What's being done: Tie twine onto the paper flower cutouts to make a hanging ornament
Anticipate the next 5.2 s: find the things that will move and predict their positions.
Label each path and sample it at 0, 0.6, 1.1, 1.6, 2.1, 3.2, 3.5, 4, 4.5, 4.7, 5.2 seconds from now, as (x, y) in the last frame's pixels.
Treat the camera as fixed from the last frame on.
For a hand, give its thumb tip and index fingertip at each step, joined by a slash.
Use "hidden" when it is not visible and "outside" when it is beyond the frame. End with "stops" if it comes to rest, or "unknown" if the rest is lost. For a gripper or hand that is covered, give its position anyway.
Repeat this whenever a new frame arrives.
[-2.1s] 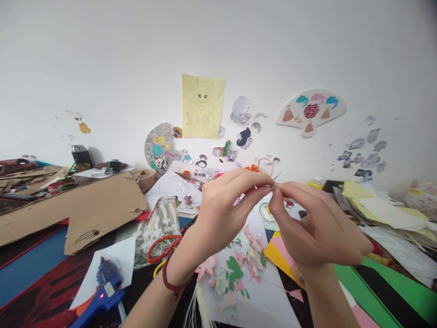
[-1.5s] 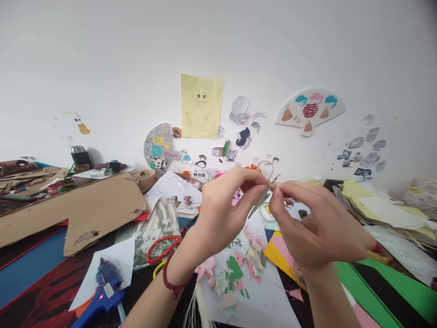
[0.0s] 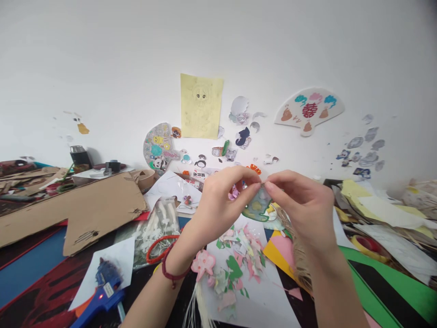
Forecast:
green and yellow paper cutout: (257, 205) (262, 202) (263, 203) (262, 208) (261, 205) (259, 208) (260, 209) (250, 208) (249, 196) (243, 197) (223, 269)
short piece of twine: (264, 183) (264, 179) (263, 180) (263, 181) (264, 181) (260, 181) (260, 182) (257, 185) (256, 177) (251, 175) (226, 240)
left hand: (259, 186)/(261, 188) (257, 184)/(260, 186) (257, 184)/(260, 187) (260, 189)/(262, 192) (257, 187)/(259, 189) (255, 183)/(255, 184) (256, 184)/(255, 185) (254, 183)/(254, 186) (252, 181)/(255, 180) (248, 180)/(249, 179) (224, 241)/(225, 243)
right hand: (266, 184)/(265, 186) (268, 180)/(263, 176) (267, 183)/(264, 180) (267, 183)/(265, 186) (267, 182)/(263, 180) (261, 186)/(260, 187) (260, 186)/(258, 186) (257, 191)/(257, 189) (256, 183)/(256, 179) (252, 183)/(251, 179) (229, 241)/(226, 243)

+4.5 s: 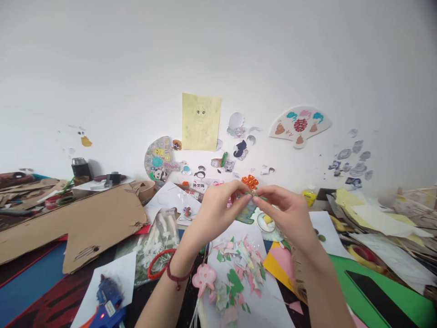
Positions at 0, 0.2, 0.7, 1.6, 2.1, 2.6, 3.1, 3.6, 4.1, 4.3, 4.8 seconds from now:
green and yellow paper cutout: (247, 210) (242, 211) (224, 283) (219, 279) (222, 289) (223, 294) (222, 295) (224, 298) stops
short piece of twine: (253, 193) (248, 191) (226, 253) (219, 254) (224, 262) (227, 262) (226, 265) (226, 267) stops
left hand: (250, 197)/(252, 196) (246, 196)/(247, 195) (224, 254)/(225, 255) (217, 258)/(218, 256) (221, 265)/(222, 264) (223, 268)/(223, 267) (221, 269)/(223, 269) (222, 271)/(223, 272) stops
right hand: (253, 199)/(254, 195) (250, 198)/(249, 194) (229, 254)/(227, 255) (222, 258)/(219, 255) (223, 267)/(223, 266) (228, 259)/(227, 264) (227, 267)/(225, 267) (226, 270)/(228, 272) (226, 269)/(230, 273) (227, 268)/(231, 273) (229, 262)/(232, 270)

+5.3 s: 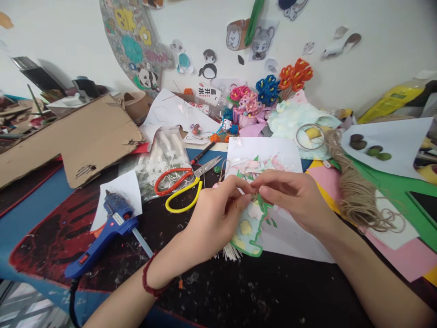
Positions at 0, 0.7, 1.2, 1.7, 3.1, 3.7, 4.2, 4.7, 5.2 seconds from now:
green and yellow paper cutout: (249, 230) (249, 230) (250, 231) (250, 231) (251, 215) (251, 217) (250, 220) (248, 222) (254, 224)
left hand: (248, 197)/(251, 198) (247, 197)/(250, 199) (249, 198)/(252, 200) (249, 199)/(252, 201) (243, 194)/(246, 191) (245, 193)/(247, 189) (247, 194)/(247, 191) (248, 196)/(248, 190) (248, 196)/(251, 191)
right hand: (258, 189)/(251, 188) (255, 194)/(259, 199) (255, 191)/(261, 204) (259, 187)/(267, 202) (259, 187)/(259, 192) (254, 193)/(251, 191) (256, 194)/(252, 194) (256, 196)/(253, 197) (258, 194)/(258, 200)

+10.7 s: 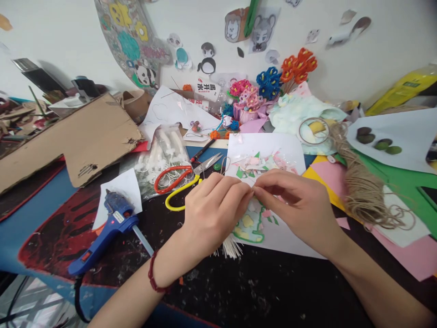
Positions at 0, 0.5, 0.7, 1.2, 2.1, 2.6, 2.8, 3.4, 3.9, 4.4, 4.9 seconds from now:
left hand: (247, 193)/(249, 195) (248, 194)/(249, 198) (248, 197)/(251, 204) (250, 193)/(250, 198) (256, 196)/(250, 198) (255, 196)/(250, 195) (255, 196)/(249, 196) (245, 192)/(245, 192) (248, 193)/(248, 197) (250, 196)/(250, 197) (250, 197)/(252, 196)

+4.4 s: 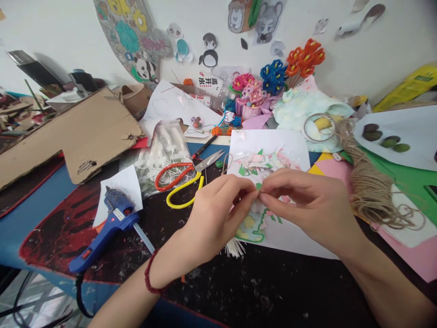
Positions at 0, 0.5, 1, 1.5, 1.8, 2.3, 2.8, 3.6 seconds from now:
green and yellow paper cutout: (252, 223) (253, 224) (251, 221) (250, 220) (251, 217) (251, 214) (251, 213) (261, 215)
short piece of twine: (259, 192) (259, 194) (256, 191) (256, 192) (257, 191) (255, 191) (257, 190) (266, 199)
left hand: (255, 195)/(255, 196) (255, 196)/(257, 195) (252, 195)/(253, 194) (251, 195)/(252, 194) (250, 195)/(252, 194) (250, 192)/(254, 194) (253, 191)/(255, 193) (256, 205)/(265, 201)
right hand: (262, 196)/(263, 197) (263, 196)/(265, 197) (261, 193)/(260, 195) (259, 197)/(259, 194) (261, 195)/(261, 194) (261, 194)/(259, 194) (264, 194)/(261, 195) (276, 207)/(262, 201)

